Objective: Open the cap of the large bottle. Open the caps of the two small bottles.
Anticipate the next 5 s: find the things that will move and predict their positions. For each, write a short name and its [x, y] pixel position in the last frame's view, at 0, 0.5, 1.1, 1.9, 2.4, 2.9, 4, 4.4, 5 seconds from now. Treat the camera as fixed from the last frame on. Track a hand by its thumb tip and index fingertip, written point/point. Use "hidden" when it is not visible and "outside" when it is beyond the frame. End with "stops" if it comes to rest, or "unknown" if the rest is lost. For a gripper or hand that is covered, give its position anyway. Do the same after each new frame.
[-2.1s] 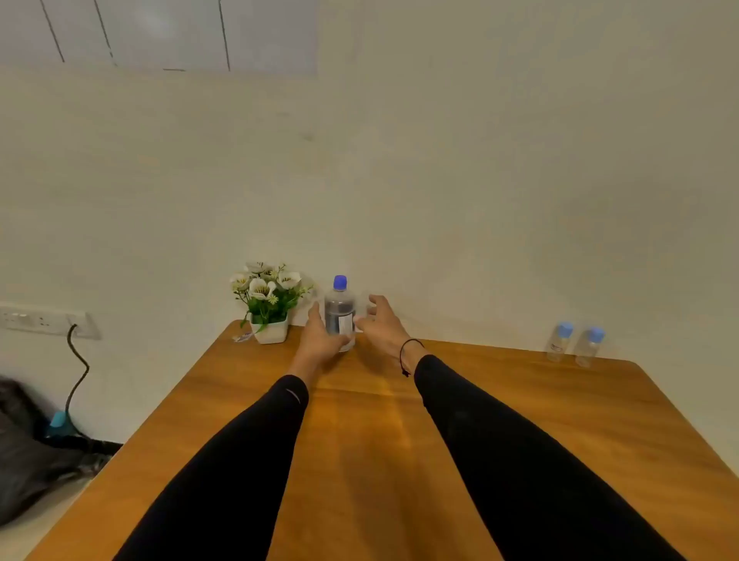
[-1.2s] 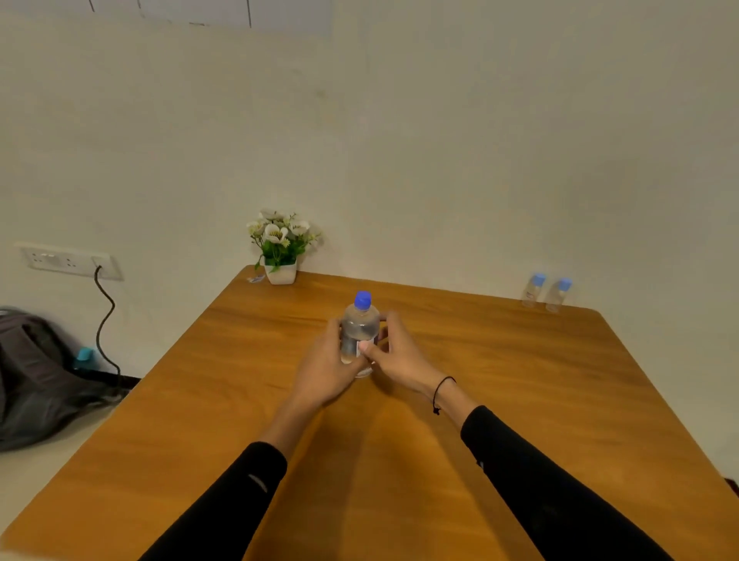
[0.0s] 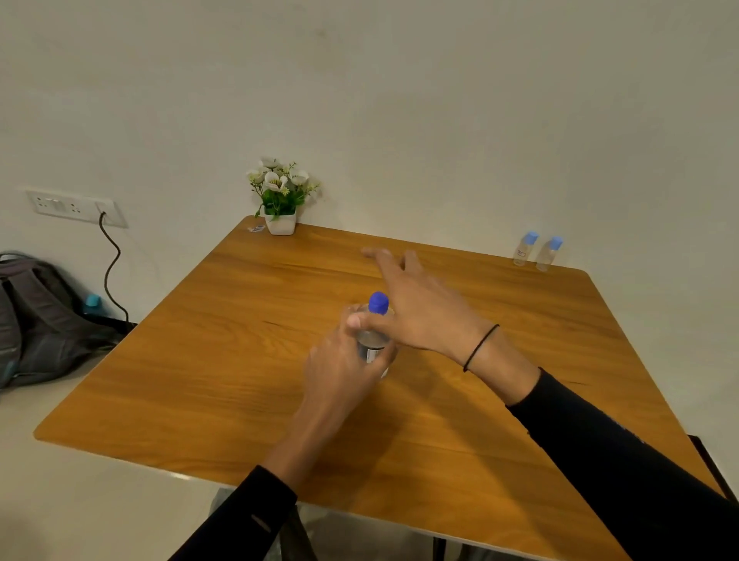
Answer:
dark blue bottle cap: [379, 303] [377, 296] [376, 303] [373, 303] [373, 303] [373, 296] [427, 335] stops
left hand: [400, 335]/[364, 312] [400, 337]/[362, 308] [397, 340]/[365, 309] [396, 340]/[364, 308] [394, 340]/[359, 309] [396, 343]/[364, 313] [400, 343]/[362, 302] [389, 344]/[344, 300] [509, 297]/[504, 290]
right hand: [352, 315]/[364, 257] [352, 303]/[370, 280] [360, 315]/[355, 288] [364, 316]/[360, 285] [347, 307]/[369, 255] [361, 301]/[376, 287] [421, 341]/[435, 325] [448, 327]/[466, 309] [504, 300]/[515, 295]

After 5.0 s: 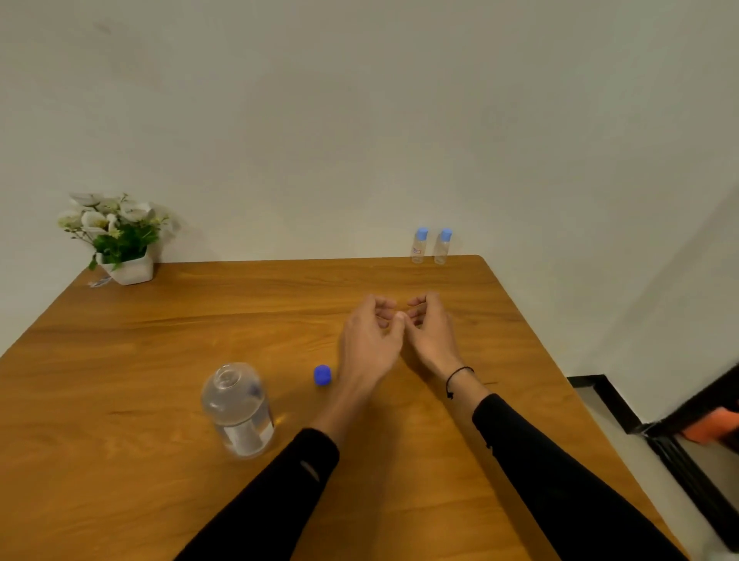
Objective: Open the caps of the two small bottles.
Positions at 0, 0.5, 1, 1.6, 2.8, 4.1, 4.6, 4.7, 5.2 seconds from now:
small clear bottle: [418, 250] [419, 246] [409, 286] [351, 412] [353, 409] [361, 417] stops
light blue small cap: [421, 234] [422, 234] [412, 270] [354, 387] [382, 376] [400, 371] stops
small clear bottle: [441, 251] [441, 251] [441, 251] [441, 251] [441, 251] [441, 251] [444, 250] [439, 261] [415, 305]
light blue small cap: [446, 235] [446, 235] [446, 235] [446, 235] [446, 235] [446, 235] [448, 237] [443, 246] [420, 284]
left hand: [400, 312]/[394, 305] [405, 280]/[397, 268] [397, 305]/[381, 285] [368, 411]/[364, 399] [363, 418]/[360, 402] [431, 269]/[423, 263] [423, 265]/[413, 248] [435, 261]/[422, 243] [433, 301]/[437, 294]
right hand: [401, 312]/[410, 305] [407, 252]/[436, 249] [406, 289]/[412, 294] [368, 411]/[375, 384] [377, 377]/[377, 367] [434, 268]/[455, 259] [438, 249]/[446, 254] [435, 261]/[443, 265] [427, 317]/[432, 283]

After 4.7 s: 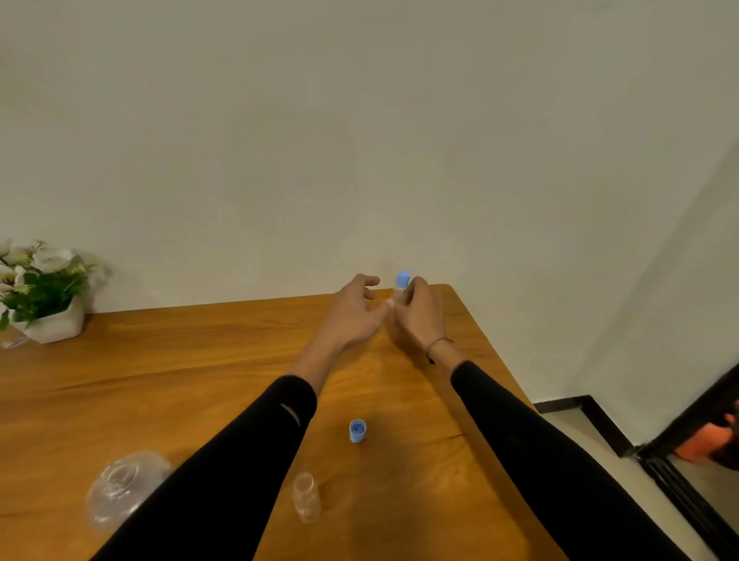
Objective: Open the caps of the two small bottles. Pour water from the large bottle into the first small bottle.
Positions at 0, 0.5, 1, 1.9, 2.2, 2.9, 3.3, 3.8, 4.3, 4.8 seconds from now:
large clear plastic bottle: [127, 489] [127, 489] [127, 489] [127, 489] [127, 489] [127, 489] [127, 489] [144, 514] [128, 515] [148, 440]
small clear bottle: [400, 296] [362, 360] [360, 398] [347, 416] [343, 423] [360, 521] outside outside outside [7, 525]
light blue small cap: [403, 280] [364, 338] [366, 389] [362, 405] [387, 387] [397, 440] [394, 442] stops
left hand: [391, 299]/[378, 279] [383, 352]/[388, 343] [381, 395]/[384, 383] [380, 417]/[381, 412] [370, 427]/[368, 413] [388, 530]/[380, 502] outside outside outside/[17, 510] [26, 524]/[24, 463]
right hand: [395, 297]/[404, 301] [374, 373]/[378, 333] [382, 385]/[352, 385] [342, 403]/[356, 397] [385, 386]/[382, 380] [389, 446]/[403, 418] [352, 437]/[363, 410] outside/[171, 443] outside/[122, 458] [115, 508]/[115, 390]

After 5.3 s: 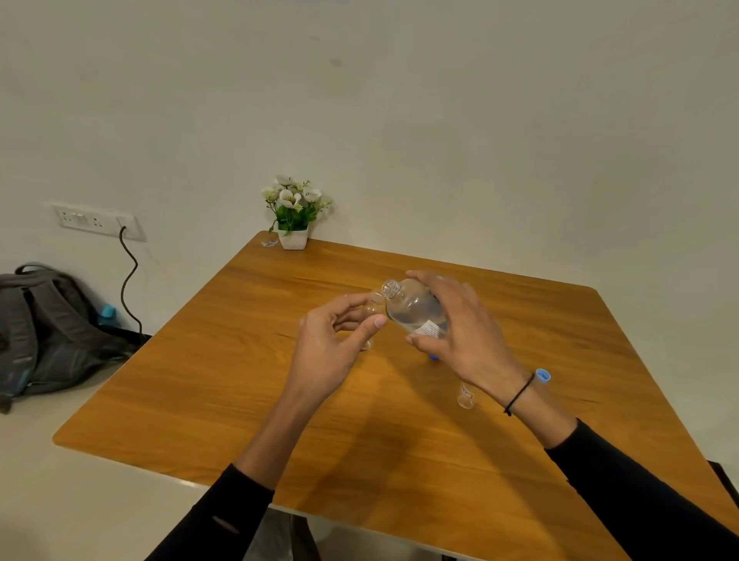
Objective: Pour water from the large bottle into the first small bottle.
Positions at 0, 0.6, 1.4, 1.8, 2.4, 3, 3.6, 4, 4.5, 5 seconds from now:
large clear plastic bottle: [416, 309] [423, 306] [426, 300] [431, 297] stops
left hand: [381, 316]/[373, 294] [385, 316]/[377, 295] [386, 313]/[378, 292] [388, 313]/[383, 293] [390, 315]/[383, 294] stops
right hand: [404, 337]/[413, 271] [417, 333]/[415, 268] [426, 328]/[417, 263] [432, 324]/[421, 260] [437, 322]/[422, 260] [441, 320]/[421, 261] stops

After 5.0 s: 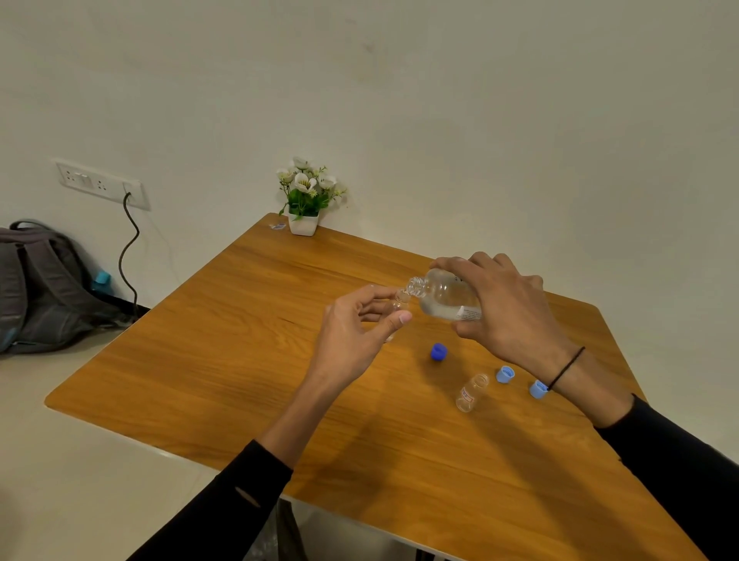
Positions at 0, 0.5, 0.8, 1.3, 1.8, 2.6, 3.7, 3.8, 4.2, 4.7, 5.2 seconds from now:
large clear plastic bottle: [448, 296] [449, 296] [450, 297] [450, 295] [450, 294] [449, 294] [435, 309] [427, 310] [407, 314] [417, 311] [417, 311]
small clear bottle: [396, 312] [395, 312] [395, 313] [395, 312] [394, 311] [395, 311] [385, 301] [384, 302] [375, 309] [398, 319] [440, 324]
left hand: [407, 313]/[397, 291] [407, 312]/[397, 291] [409, 314]/[401, 291] [408, 313]/[400, 291] [408, 312]/[400, 291] [409, 312]/[400, 291] [396, 297]/[387, 277] [394, 298]/[386, 279] [385, 305]/[377, 288] [407, 314]/[400, 295] [454, 322]/[444, 302]
right hand: [453, 322]/[439, 259] [454, 322]/[438, 259] [455, 322]/[439, 260] [455, 320]/[439, 258] [456, 319]/[438, 258] [456, 319]/[440, 258] [404, 327]/[434, 273] [399, 326]/[431, 276] [380, 327]/[415, 289] [389, 331]/[424, 285] [496, 365]/[500, 350]

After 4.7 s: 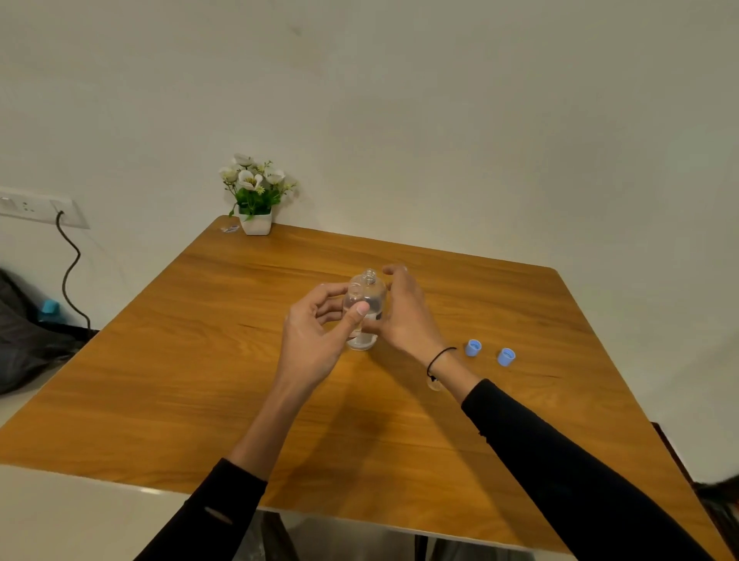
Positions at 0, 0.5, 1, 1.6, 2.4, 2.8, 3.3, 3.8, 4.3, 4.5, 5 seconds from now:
light blue small cap: [473, 347] [472, 353] [484, 315] [453, 283] [446, 302] [445, 306] [452, 305] [454, 296] [498, 261] [500, 263] [497, 282]
small clear bottle: [356, 310] [398, 309] [416, 311] [426, 311] [425, 323] [424, 326] [429, 326] [434, 319] [477, 287] [481, 289] [485, 302]
left hand: [364, 304]/[355, 285] [411, 306]/[400, 287] [428, 310]/[418, 291] [439, 310]/[432, 286] [443, 324]/[438, 301] [443, 328]/[434, 304] [446, 329]/[439, 305] [448, 319]/[442, 298] [480, 298]/[480, 264] [478, 295]/[483, 264] [451, 301]/[458, 286]
right hand: [352, 322]/[383, 271] [463, 341]/[466, 326] [473, 312]/[478, 310] [443, 286]/[449, 278] [444, 307]/[434, 281] [452, 308]/[435, 293] [433, 302]/[449, 292] [444, 297]/[447, 287] [476, 273]/[486, 265] [481, 276]/[491, 268] [485, 292]/[493, 288]

